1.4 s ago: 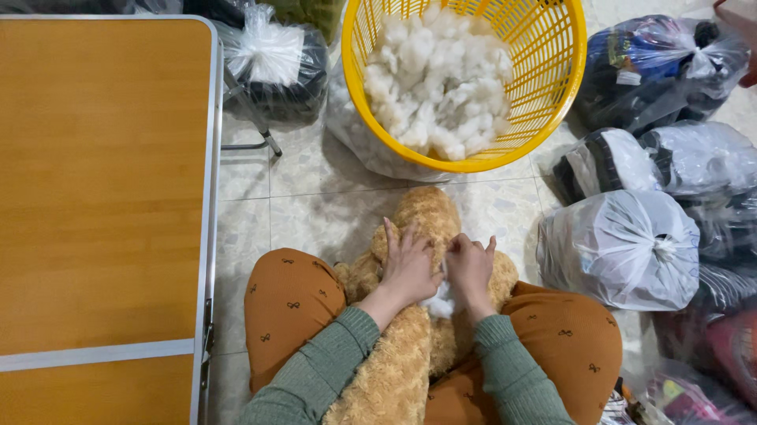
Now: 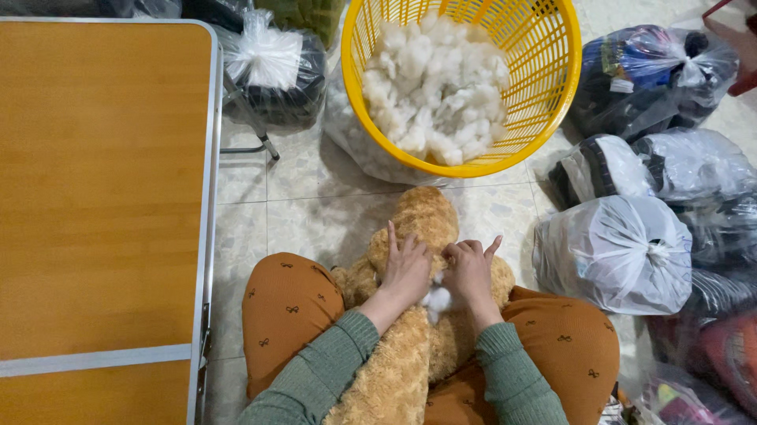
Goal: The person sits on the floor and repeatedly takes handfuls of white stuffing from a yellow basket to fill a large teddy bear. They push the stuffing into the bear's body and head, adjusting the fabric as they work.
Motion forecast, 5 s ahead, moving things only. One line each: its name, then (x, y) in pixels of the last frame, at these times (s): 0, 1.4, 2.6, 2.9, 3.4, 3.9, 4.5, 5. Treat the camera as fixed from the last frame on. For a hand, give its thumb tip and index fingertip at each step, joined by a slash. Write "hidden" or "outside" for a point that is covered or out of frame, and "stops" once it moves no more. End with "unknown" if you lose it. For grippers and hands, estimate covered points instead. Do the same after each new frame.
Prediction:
left hand: (425, 271)/(424, 257) (425, 282)/(431, 258) (418, 257)/(421, 247) (426, 267)/(432, 250) (417, 256)/(423, 240) (424, 257)/(423, 239) (425, 254)/(424, 243) (439, 266)/(446, 253)
right hand: (448, 267)/(445, 257) (449, 267)/(446, 259) (434, 271)/(439, 256) (445, 264)/(448, 254) (437, 267)/(442, 261) (439, 300)/(446, 272) (439, 262)/(436, 251) (457, 242)/(453, 234)

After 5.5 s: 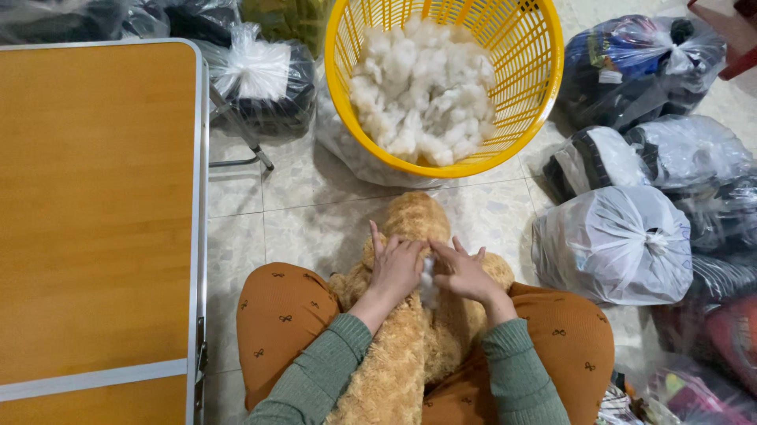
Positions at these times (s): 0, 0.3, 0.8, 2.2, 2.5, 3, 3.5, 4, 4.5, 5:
left hand: (421, 255)/(422, 243) (425, 262)/(428, 252) (432, 269)/(433, 243) (425, 262)/(431, 246) (426, 262)/(432, 245) (435, 270)/(441, 256) (436, 266)/(440, 260) (426, 269)/(419, 227) (403, 264)/(410, 240) (430, 272)/(431, 257)
right hand: (434, 283)/(431, 237) (432, 273)/(431, 243) (456, 244)/(447, 234) (428, 289)/(434, 234) (435, 268)/(435, 239) (452, 254)/(453, 240) (439, 264)/(445, 229) (446, 256)/(446, 235) (419, 288)/(433, 242) (456, 260)/(463, 234)

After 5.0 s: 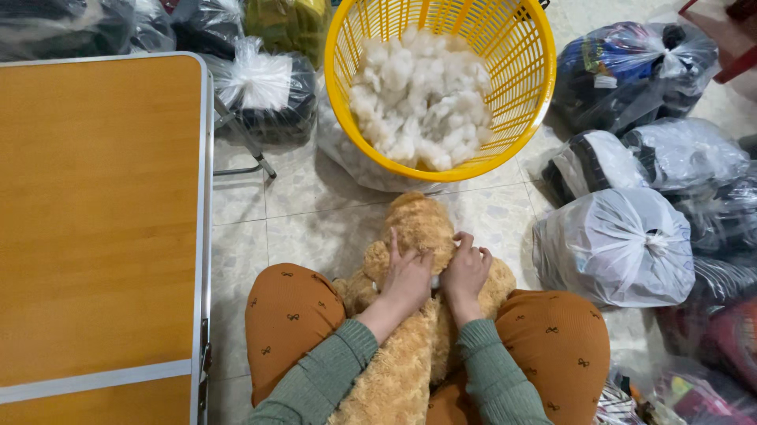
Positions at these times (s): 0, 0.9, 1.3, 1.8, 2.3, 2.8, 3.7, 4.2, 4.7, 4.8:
left hand: (426, 272)/(427, 258) (410, 277)/(413, 228) (401, 267)/(411, 237) (417, 290)/(429, 257) (415, 277)/(422, 236) (422, 287)/(428, 236) (420, 290)/(438, 258) (400, 277)/(412, 250) (419, 301)/(433, 262) (426, 312)/(439, 263)
right hand: (453, 261)/(459, 235) (442, 268)/(438, 249) (424, 289)/(439, 249) (454, 262)/(451, 241) (431, 278)/(449, 241) (448, 272)/(447, 251) (447, 276)/(448, 265) (433, 304)/(434, 292) (458, 296)/(464, 253) (460, 297)/(463, 251)

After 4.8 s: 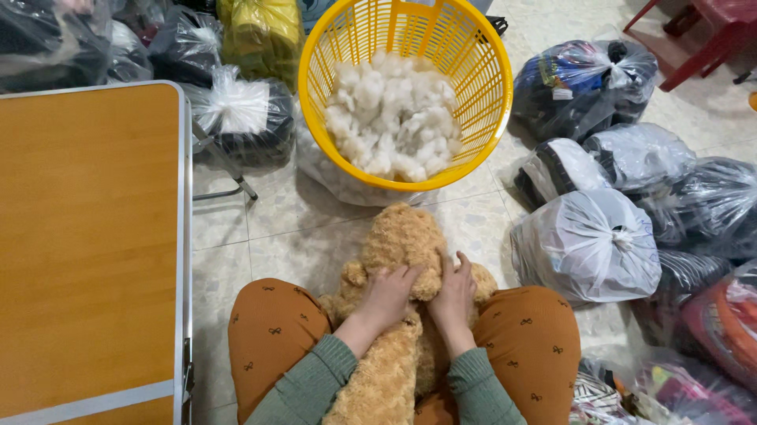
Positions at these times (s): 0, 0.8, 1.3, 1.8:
left hand: (412, 310)/(422, 263) (386, 275)/(392, 259) (406, 297)/(415, 271) (391, 289)/(395, 250)
right hand: (444, 295)/(444, 250) (419, 288)/(433, 263) (455, 273)/(453, 259) (416, 293)/(433, 252)

